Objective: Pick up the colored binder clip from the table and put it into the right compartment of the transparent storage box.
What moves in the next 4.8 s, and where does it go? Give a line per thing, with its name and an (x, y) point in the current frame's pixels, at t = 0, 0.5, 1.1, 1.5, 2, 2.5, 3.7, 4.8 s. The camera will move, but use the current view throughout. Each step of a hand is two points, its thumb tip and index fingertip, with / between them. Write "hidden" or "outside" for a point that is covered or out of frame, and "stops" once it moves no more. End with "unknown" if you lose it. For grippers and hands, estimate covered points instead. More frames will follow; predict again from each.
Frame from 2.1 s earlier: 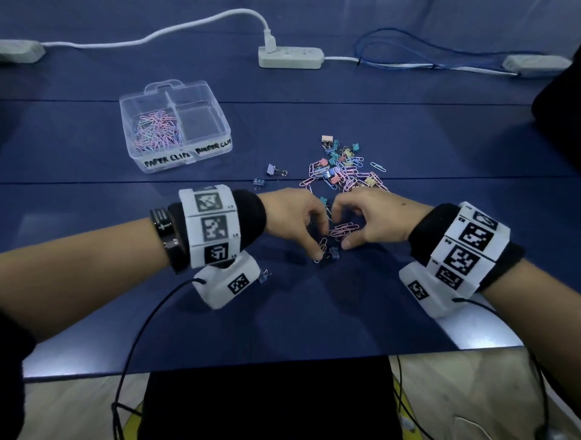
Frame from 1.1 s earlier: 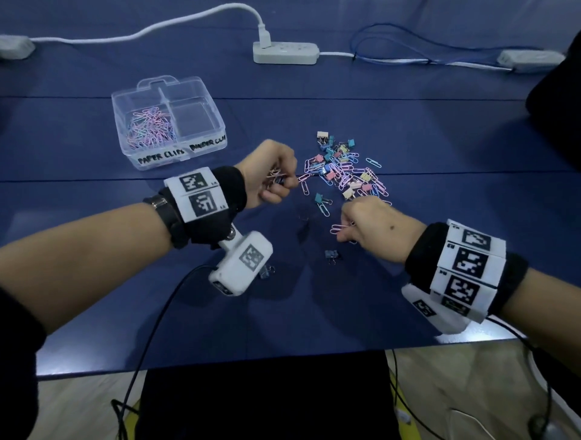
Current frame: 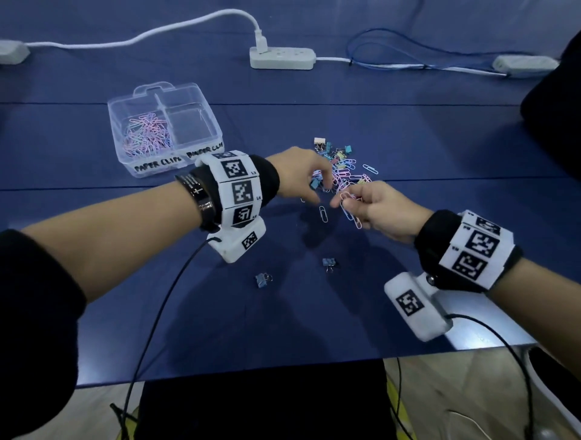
bunch of pink paper clips: (350, 209) (357, 199) (300, 190) (302, 182) (305, 180) hidden (315, 173) (157, 118)
left hand: (322, 197)/(329, 181) (313, 210)/(297, 217) (217, 124)/(212, 125) (185, 117)/(176, 120) (276, 152)/(303, 146) (315, 172)/(328, 166) (270, 137)/(274, 137) (180, 188)/(156, 185)
right hand: (341, 201)/(329, 211) (344, 181)/(344, 183) (313, 180)/(296, 177) (292, 192)/(294, 178) (305, 201)/(302, 188) (309, 211)/(320, 209) (310, 162)/(311, 170) (140, 109)/(134, 117)

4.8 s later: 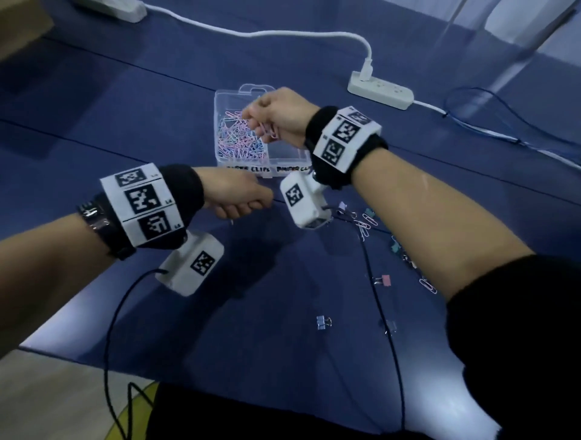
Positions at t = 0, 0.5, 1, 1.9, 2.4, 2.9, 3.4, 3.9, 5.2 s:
bunch of pink and white paper clips: hidden hidden hidden hidden hidden (390, 229) (392, 217) (394, 206) hidden
beige binder clip: hidden hidden hidden hidden (419, 263) (421, 265) (375, 288) stops
left hand: (267, 203)/(254, 199) (225, 79)/(228, 93) (267, 103)/(275, 107) (366, 226)/(369, 227) (371, 224)/(384, 225) (396, 216)/(404, 226) (394, 239)/(392, 232) (393, 199)/(401, 204) (395, 239)/(398, 232)
right hand: (253, 115)/(250, 125) (244, 94)/(244, 94) (358, 177)/(348, 177) (377, 229)/(374, 221) (451, 238)/(448, 235) (436, 276)/(407, 267) (425, 259)/(421, 248) (408, 266)/(415, 260) (425, 283)/(425, 283)

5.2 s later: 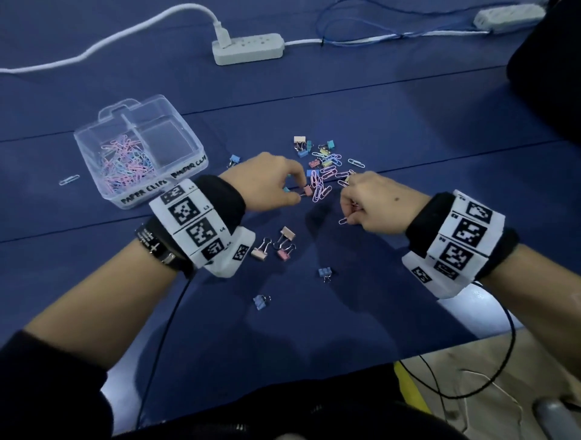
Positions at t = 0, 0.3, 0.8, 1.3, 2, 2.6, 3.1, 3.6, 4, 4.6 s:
bunch of mixed paper clips: (353, 209) (349, 200) hidden hidden (343, 191) hidden hidden hidden (353, 172) hidden
left hand: (300, 192)/(304, 183) (341, 190)/(317, 164) (326, 183)/(319, 177) (291, 156)/(289, 155) (321, 203)/(308, 188) (323, 202)/(310, 197) (315, 176)/(309, 176) (323, 215)/(312, 192) (309, 200)/(302, 199) (309, 159)/(307, 161)
right hand: (350, 217)/(348, 218) (352, 196)/(354, 193) (368, 158)/(354, 163) (356, 178)/(350, 180) (340, 194)/(345, 189) (340, 202)/(340, 190) (341, 198)/(340, 191) (338, 195)/(356, 188) (342, 167)/(348, 164) (369, 168)/(372, 162)

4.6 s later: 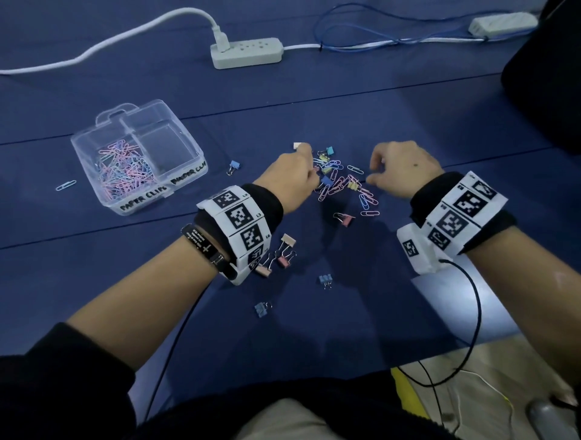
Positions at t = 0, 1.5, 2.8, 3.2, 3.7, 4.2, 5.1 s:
bunch of pink and white paper clips: hidden hidden hidden (298, 179) (290, 175) (286, 174) (279, 171)
bunch of mixed paper clips: hidden (378, 180) hidden hidden hidden hidden (366, 165)
left hand: (310, 166)/(307, 169) (324, 160)/(337, 171) (331, 172)/(317, 183) (299, 177)/(299, 173) (309, 158)/(304, 168) (331, 195)/(331, 194) (294, 160)/(296, 166)
right hand: (369, 175)/(371, 169) (366, 174)/(358, 178) (380, 172)/(364, 171) (374, 161)/(354, 160) (340, 163)/(353, 167) (331, 184)/(355, 187) (349, 171)/(345, 169)

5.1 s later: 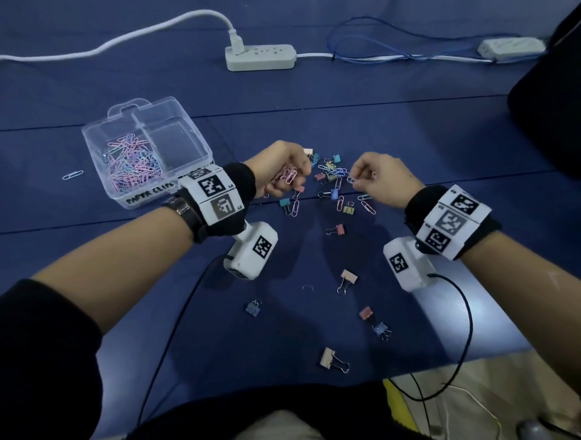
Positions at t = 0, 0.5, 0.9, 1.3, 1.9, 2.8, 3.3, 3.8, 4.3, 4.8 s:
bunch of pink and white paper clips: (287, 175) (294, 176) (299, 176) (305, 176) hidden hidden (335, 170) (327, 168) (319, 165) (310, 162)
bunch of mixed paper clips: (372, 175) (370, 181) (368, 185) (366, 189) (360, 189) (367, 177) (371, 170) (373, 163) (376, 156) hidden
left hand: (302, 166)/(304, 172) (301, 208)/(292, 204) (314, 164)/(308, 176) (323, 162)/(306, 167) (352, 197)/(348, 192) (320, 165)/(325, 162) (340, 182)/(345, 173) (336, 180)/(325, 165) (331, 159)/(319, 167) (309, 157)/(319, 159)
right hand: (354, 181)/(350, 178) (354, 177)/(378, 186) (362, 207)/(364, 195) (365, 196)/(367, 195) (361, 195)/(374, 199) (383, 172)/(375, 183) (351, 187)/(361, 185) (353, 174)/(362, 181) (369, 162)/(369, 160) (362, 151)/(367, 156)

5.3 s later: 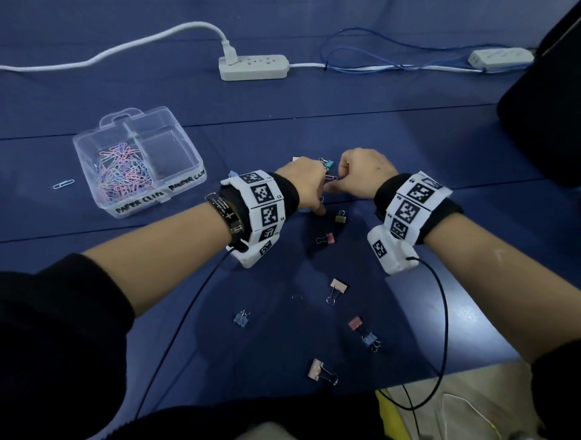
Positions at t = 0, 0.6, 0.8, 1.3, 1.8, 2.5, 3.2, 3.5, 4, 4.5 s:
bunch of pink and white paper clips: (271, 171) (236, 170) (224, 170) hidden hidden hidden (152, 148) hidden hidden hidden
left hand: (325, 211)/(315, 200) (259, 163)/(255, 168) (236, 156)/(226, 164) (192, 113)/(178, 134) (285, 177)/(283, 173) (266, 163)/(272, 175) (166, 124)/(159, 131) (116, 119)/(134, 147) (123, 157)/(135, 149) (182, 150)/(192, 145)
right hand: (324, 187)/(344, 180) (328, 186)/(332, 189) (326, 189)/(341, 196) (330, 181)/(339, 187) (336, 171)/(330, 168) (324, 170)/(302, 178) (325, 155)/(318, 164) (291, 121)/(321, 148) (299, 175)/(298, 177) (314, 174)/(302, 181)

